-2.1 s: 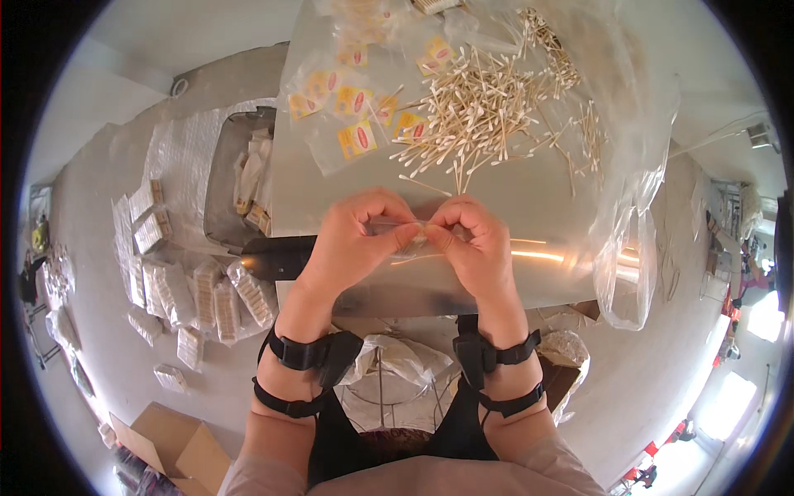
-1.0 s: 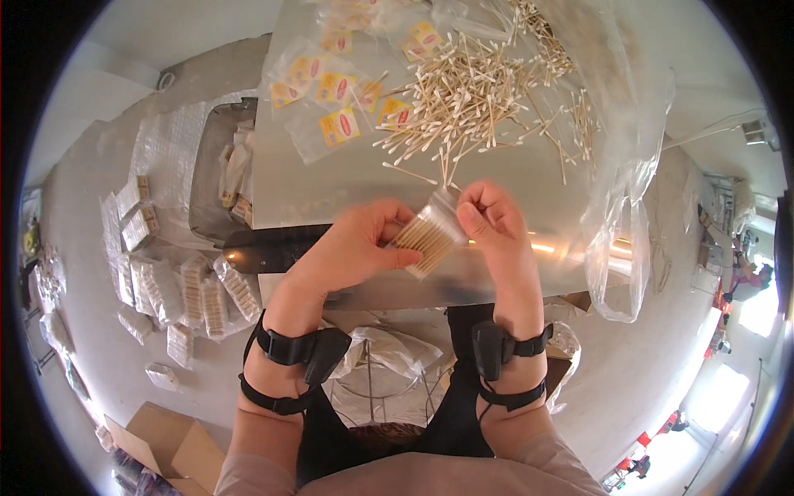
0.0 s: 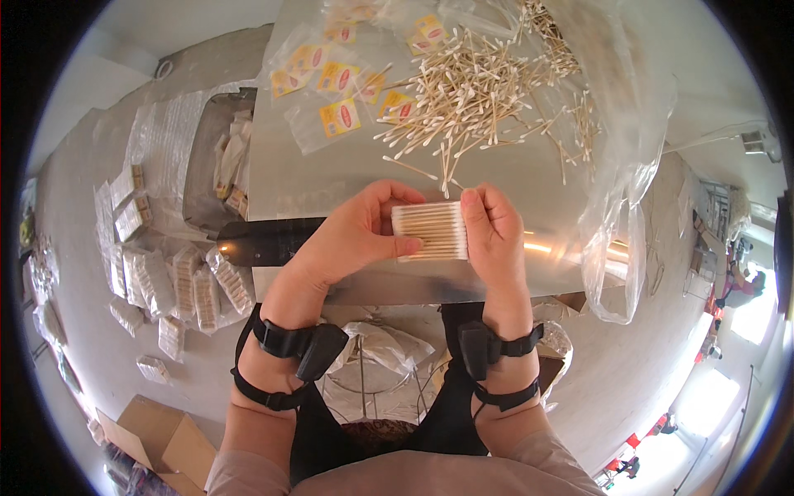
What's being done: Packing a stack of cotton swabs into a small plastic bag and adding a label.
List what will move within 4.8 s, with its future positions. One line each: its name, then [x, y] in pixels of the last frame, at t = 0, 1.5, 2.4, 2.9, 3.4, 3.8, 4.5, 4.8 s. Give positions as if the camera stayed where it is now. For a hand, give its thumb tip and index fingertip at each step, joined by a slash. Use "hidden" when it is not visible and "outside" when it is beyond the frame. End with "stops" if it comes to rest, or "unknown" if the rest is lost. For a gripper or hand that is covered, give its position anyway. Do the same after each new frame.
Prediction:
filled pack of cotton swabs: [431, 231] [443, 216] [462, 223] [459, 230] [459, 230] [457, 229] [442, 211] [419, 185]
left hand: [418, 246]/[421, 201] [409, 206]/[410, 163] [456, 272]/[453, 179] [455, 270]/[456, 183] [454, 269]/[456, 184] [462, 280]/[444, 172] [442, 229]/[433, 189] [411, 193]/[414, 179]
right hand: [463, 192]/[464, 217] [483, 182]/[465, 196] [482, 183]/[462, 190] [474, 181]/[452, 191] [474, 182]/[452, 190] [461, 182]/[447, 198] [491, 186]/[477, 196] [471, 195]/[457, 216]

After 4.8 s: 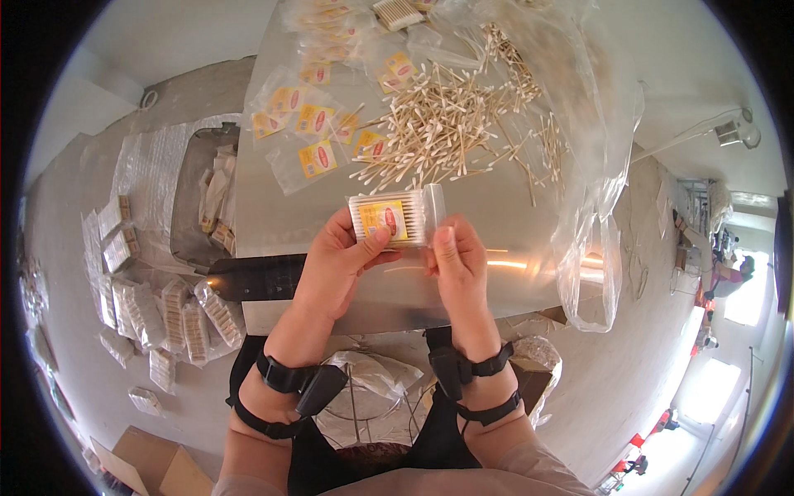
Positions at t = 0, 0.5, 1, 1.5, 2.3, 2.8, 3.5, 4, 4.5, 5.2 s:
filled pack of cotton swabs: [395, 218] [396, 234] [391, 259] [365, 197] outside stops
small clear plastic bag: [305, 162] [305, 162] [305, 162] [305, 162] [315, 164] [309, 182] [363, 212] [362, 211] [369, 221] [364, 227]
yellow paper label: [316, 157] [316, 157] [316, 157] [316, 157] [326, 158] [321, 181] [373, 213] [375, 212] [386, 223] [372, 231]
left hand: [386, 227]/[389, 213] [391, 240]/[388, 214] [394, 248]/[389, 239] [283, 193]/[291, 205] [347, 210]/[333, 161] [304, 206]/[310, 184] [331, 249]/[350, 230] [343, 251]/[358, 233] [344, 219]/[319, 183] [353, 232]/[340, 204]
right hand: [442, 226]/[431, 246] [437, 231]/[431, 253] [424, 238]/[426, 257] [391, 177]/[385, 196] [427, 291]/[421, 287] [389, 257]/[384, 253] [376, 227]/[389, 215] [389, 226]/[405, 213] [390, 230]/[402, 225] [386, 233]/[400, 223]

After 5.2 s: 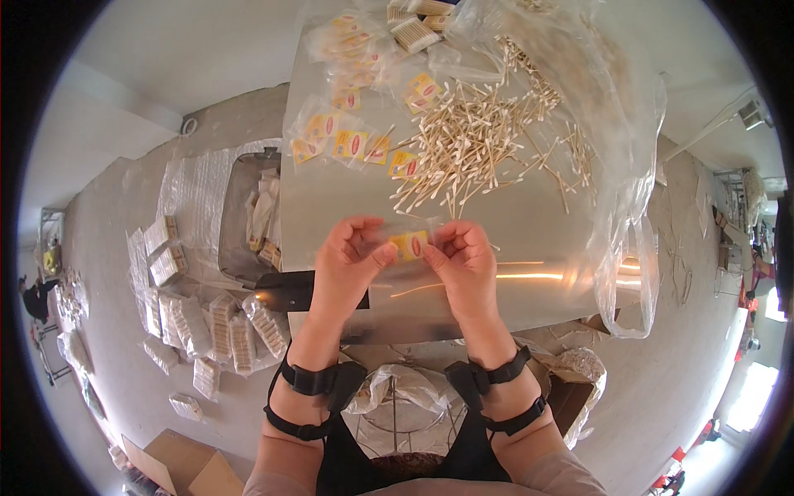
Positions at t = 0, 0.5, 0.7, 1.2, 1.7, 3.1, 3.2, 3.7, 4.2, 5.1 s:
small clear plastic bag: [402, 242] [394, 258] [390, 268] [374, 258] [361, 260] [365, 269] [364, 271] [352, 265] [271, 292] [244, 294]
yellow paper label: [409, 246] [395, 268] [390, 276] [392, 261] [380, 264] [374, 276] [373, 276] [372, 266] [383, 223] [384, 222]
left hand: [392, 247]/[378, 221] [389, 254]/[379, 226] [386, 261]/[383, 232] [364, 270]/[355, 223] [356, 269]/[351, 236] [368, 271]/[359, 246] [368, 272]/[359, 246] [347, 271]/[343, 243] [271, 288]/[265, 271] [239, 294]/[238, 293]
right hand: [422, 247]/[435, 237] [400, 266]/[409, 256] [396, 276]/[403, 270] [391, 265]/[404, 268] [385, 261]/[396, 265] [389, 261]/[390, 251] [384, 264]/[387, 259] [384, 259]/[381, 263] [399, 238]/[402, 223] [385, 264]/[382, 258]

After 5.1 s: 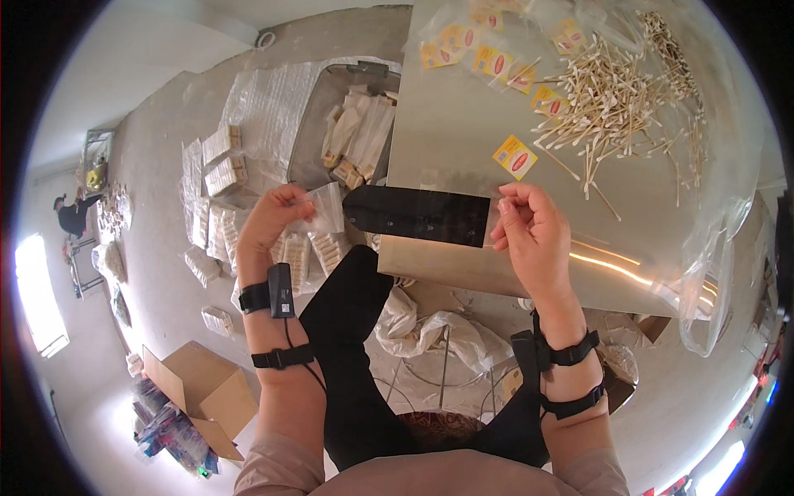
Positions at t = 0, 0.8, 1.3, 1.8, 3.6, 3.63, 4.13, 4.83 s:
small clear plastic bag: [320, 208] [328, 210] [357, 212] [362, 206] [375, 207] stops
left hand: [311, 208]/[310, 207] [321, 208]/[322, 201] [355, 208]/[362, 189] [364, 233]/[371, 173] [495, 166]/[511, 140] [502, 163]/[517, 136] [585, 180]/[607, 150] [517, 208]/[510, 190]
right hand: [504, 203]/[501, 196] [505, 204]/[503, 198] [503, 205]/[500, 197] [500, 208]/[498, 200] [563, 196]/[572, 169] [568, 195]/[578, 170] [611, 202]/[624, 184] [571, 227]/[573, 217]

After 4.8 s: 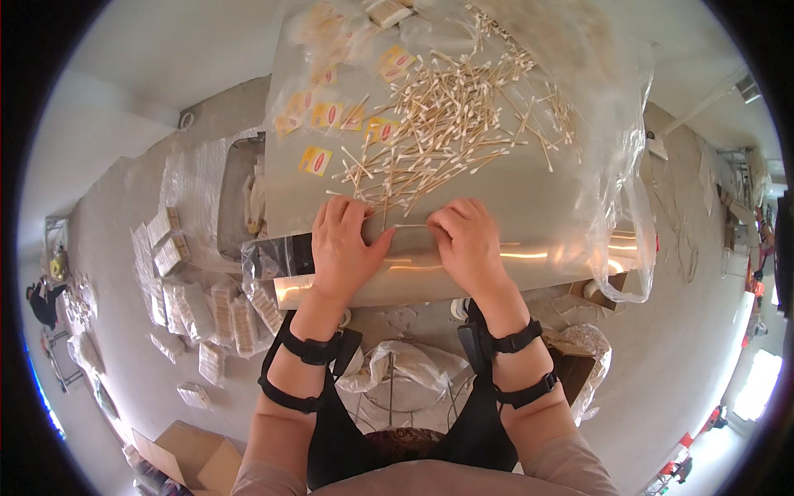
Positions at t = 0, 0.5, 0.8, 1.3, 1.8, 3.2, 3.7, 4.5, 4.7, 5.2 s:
stack of cotton swabs: [411, 226] [390, 236] [387, 240] [395, 234] [390, 241] [388, 248] [388, 248] [384, 244] stops
left hand: [382, 228]/[367, 215] [364, 232]/[363, 226] [359, 239]/[356, 230] [359, 223]/[357, 215] [363, 229]/[361, 224] [357, 202]/[349, 201] [340, 231]/[338, 227] [352, 220]/[352, 212] [357, 222]/[357, 216] [351, 216]/[356, 209]
right hand: [441, 229]/[437, 220] [415, 246]/[410, 242] [409, 235]/[412, 227] [430, 227]/[425, 221] [417, 243]/[409, 231] [412, 228]/[408, 218] [431, 225]/[424, 209] [409, 229]/[401, 220] [406, 238]/[405, 232] [408, 225]/[404, 220]

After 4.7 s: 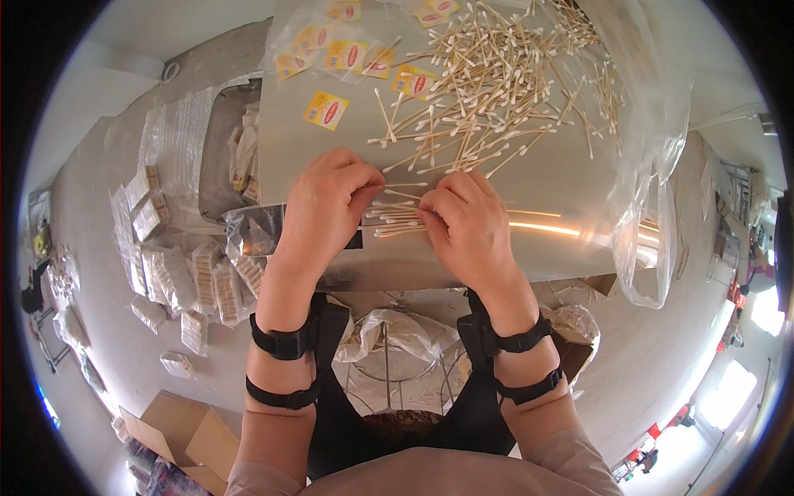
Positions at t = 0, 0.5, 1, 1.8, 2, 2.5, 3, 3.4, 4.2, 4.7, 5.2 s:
left hand: [370, 189]/[371, 182] [366, 182]/[371, 174] [318, 189]/[363, 152] [400, 248]/[408, 199] [412, 236]/[415, 176] [426, 234]/[408, 164] [368, 200]/[388, 181] [351, 193]/[381, 169] [324, 191]/[359, 146] unknown
right hand: [428, 213]/[429, 206] [433, 198]/[430, 192] [418, 191]/[402, 177] [471, 176]/[471, 163] [475, 172]/[476, 164] [475, 175]/[477, 169] [482, 185]/[481, 170] [505, 192]/[506, 180] [503, 186]/[502, 177] [429, 201]/[413, 186] [432, 208]/[421, 182]

